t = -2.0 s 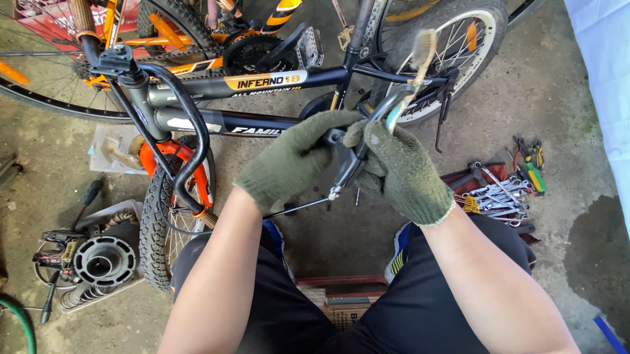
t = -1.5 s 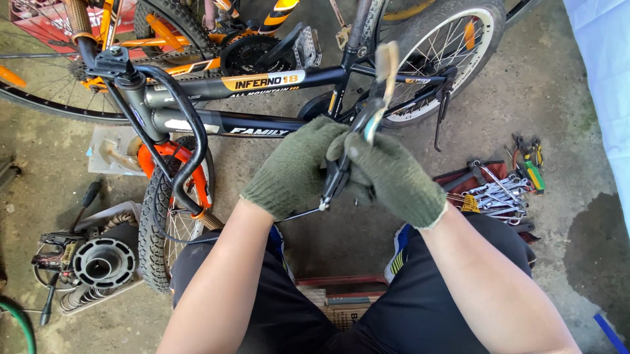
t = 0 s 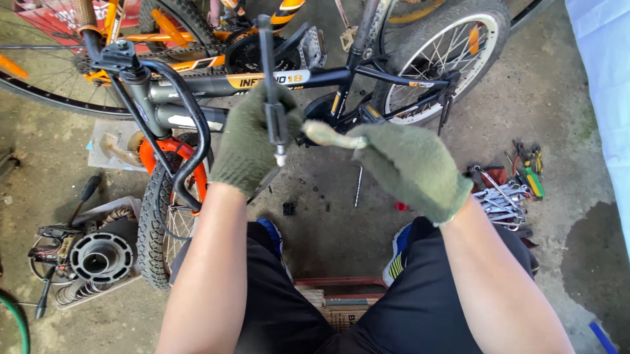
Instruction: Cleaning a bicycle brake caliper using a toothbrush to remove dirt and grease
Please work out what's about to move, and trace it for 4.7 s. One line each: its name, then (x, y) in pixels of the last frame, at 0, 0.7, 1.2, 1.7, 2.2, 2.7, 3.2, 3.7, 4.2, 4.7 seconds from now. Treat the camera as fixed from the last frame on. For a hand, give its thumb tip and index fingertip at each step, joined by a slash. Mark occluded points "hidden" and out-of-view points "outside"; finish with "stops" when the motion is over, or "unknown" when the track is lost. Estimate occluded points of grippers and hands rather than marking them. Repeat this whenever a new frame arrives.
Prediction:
black brake lever with cable: (274, 106) (292, 113) (286, 110) (321, 146) (324, 153) (320, 146) (321, 141) (321, 138) (322, 133) (311, 135)
white and teal toothbrush: (343, 141) (343, 139) (343, 146) (359, 107) (377, 93) (362, 108) (380, 95) (414, 67) (383, 86) (377, 117)
left hand: (316, 137)/(306, 107) (312, 128)/(309, 107) (326, 139)/(318, 113) (339, 158)/(331, 141) (343, 165)/(346, 141) (346, 160)/(343, 138) (312, 144)/(321, 121) (313, 134)/(315, 117) (315, 126)/(310, 105) (341, 144)/(341, 130)
right hand: (353, 155)/(348, 133) (358, 149)/(352, 128) (357, 150)/(353, 133) (357, 141)/(361, 118) (387, 115)/(387, 97) (398, 105)/(393, 82) (392, 112)/(391, 86) (412, 93)/(421, 86) (393, 110)/(399, 100) (389, 126)/(388, 108)

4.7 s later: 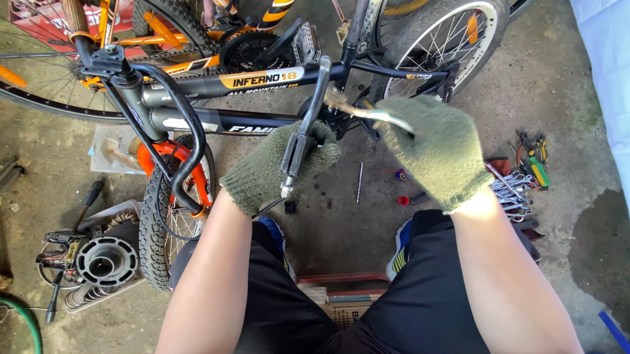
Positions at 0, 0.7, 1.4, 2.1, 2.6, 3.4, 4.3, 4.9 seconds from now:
black brake lever with cable: (301, 135) (305, 127) (318, 135) (320, 137) (321, 136) (295, 114) (307, 119) (294, 110)
white and teal toothbrush: (368, 113) (357, 119) (362, 108) (364, 99) (350, 114) (317, 141) (332, 147) (325, 159)
left hand: (332, 142)/(332, 128) (338, 147)/(337, 140) (340, 146)/(335, 142) (340, 141)/(333, 137) (344, 140)/(334, 133) (305, 110)/(323, 119) (324, 130)/(331, 133) (327, 115)/(321, 109)
right hand: (381, 122)/(380, 103) (367, 131)/(369, 113) (376, 126)/(371, 102) (376, 127)/(375, 108) (360, 132)/(358, 110) (331, 162)/(326, 138) (347, 162)/(341, 142) (351, 170)/(344, 153)

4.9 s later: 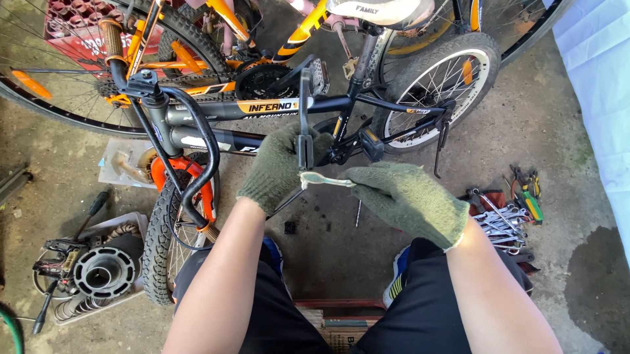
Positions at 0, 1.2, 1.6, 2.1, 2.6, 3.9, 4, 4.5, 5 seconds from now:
black brake lever with cable: (305, 136) (298, 132) (309, 135) (313, 139) (307, 134) (311, 137) (314, 140) (321, 149) (311, 143)
white and teal toothbrush: (331, 181) (337, 171) (330, 177) (328, 182) (335, 178) (364, 157) (336, 187) (345, 187) (366, 159)
left hand: (335, 142)/(329, 136) (312, 148)/(322, 142) (318, 154)/(325, 146) (322, 156)/(326, 147) (328, 157)/(327, 146) (310, 155)/(308, 133) (306, 157)/(306, 140) (310, 158)/(312, 149) (307, 161)/(302, 145)
right hand: (354, 193)/(348, 177) (360, 175)/(354, 159) (357, 175)/(349, 161) (354, 182)/(349, 169) (360, 180)/(352, 162) (381, 163)/(377, 145) (364, 181)/(354, 173) (375, 184)/(374, 175) (386, 159)/(379, 146)

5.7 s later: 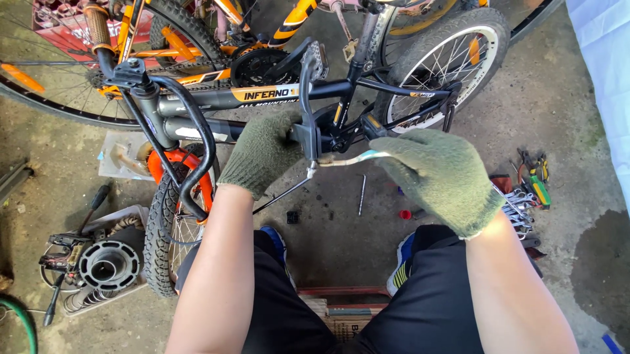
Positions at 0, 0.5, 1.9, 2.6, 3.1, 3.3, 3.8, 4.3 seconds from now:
black brake lever with cable: (308, 126) (302, 127) (349, 156) (386, 144) stops
white and teal toothbrush: (358, 158) (390, 112) (382, 117) (432, 112) (431, 120) (429, 120) (430, 119) (435, 117)
left hand: (304, 138)/(306, 121) (320, 141)/(321, 126) (358, 173)/(359, 117) (344, 152)/(344, 131) (357, 177)/(358, 161) (361, 178)/(363, 166) (356, 172)/(360, 163) (355, 173)/(360, 168)
right hand: (381, 159)/(375, 146) (440, 113)/(430, 104) (349, 161)/(355, 127) (376, 122)/(379, 133) (398, 120)/(397, 123) (394, 124)/(391, 124) (399, 123)/(392, 124) (399, 116)/(398, 126)

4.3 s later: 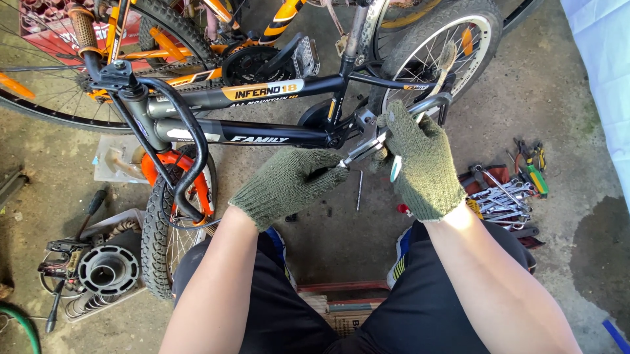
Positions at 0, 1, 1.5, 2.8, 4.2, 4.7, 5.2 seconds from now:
black brake lever with cable: (377, 134) (376, 136) (368, 138) (283, 89) (285, 92) (273, 84) (304, 106)
white and teal toothbrush: (423, 108) (419, 106) (397, 101) (348, 108) (328, 116) (353, 99) (365, 102)
left hand: (344, 168)/(350, 162) (343, 167)/(343, 137) (359, 162)/(355, 121) (300, 100)/(295, 86) (297, 106)/(287, 81) (279, 102)/(280, 78) (318, 125)/(302, 90)
right hand: (388, 108)/(388, 119) (384, 102)/(376, 124) (359, 108)/(361, 124) (359, 127)/(364, 118) (346, 159)/(352, 137) (353, 135)/(363, 138) (365, 119)/(371, 125)

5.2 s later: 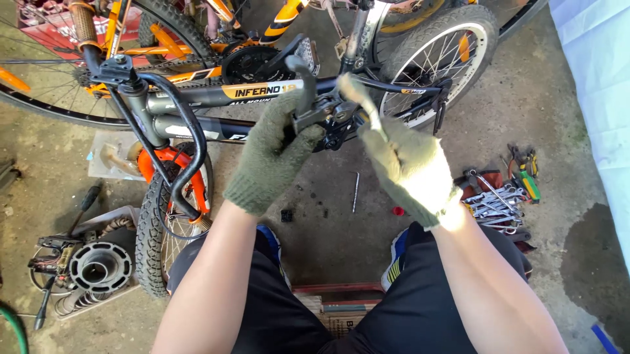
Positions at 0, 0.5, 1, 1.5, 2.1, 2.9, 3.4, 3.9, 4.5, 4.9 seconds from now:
black brake lever with cable: (309, 108) (315, 102) (320, 109) (322, 103) (343, 128) (362, 103) (361, 107) (363, 106) (362, 108) (356, 112)
white and teal toothbrush: (368, 106) (358, 120) (357, 109) (367, 101) (394, 97) (420, 89) (417, 91) (418, 90) (409, 89) (411, 89)
left hand: (322, 128)/(307, 93) (312, 124)/(309, 94) (330, 129)/(310, 90) (319, 118)/(304, 88) (354, 159)/(350, 111) (335, 143)/(331, 119) (334, 137)/(324, 117) (331, 141)/(323, 128) (330, 142)/(329, 126) (339, 148)/(329, 127)
right hand: (368, 123)/(373, 129) (369, 141)/(379, 159) (363, 139)/(372, 157) (367, 127)/(375, 145) (362, 125)/(371, 101) (375, 109)/(374, 115) (373, 110)/(378, 128) (369, 112)/(369, 121) (372, 118)/(370, 120) (365, 121)/(365, 124)

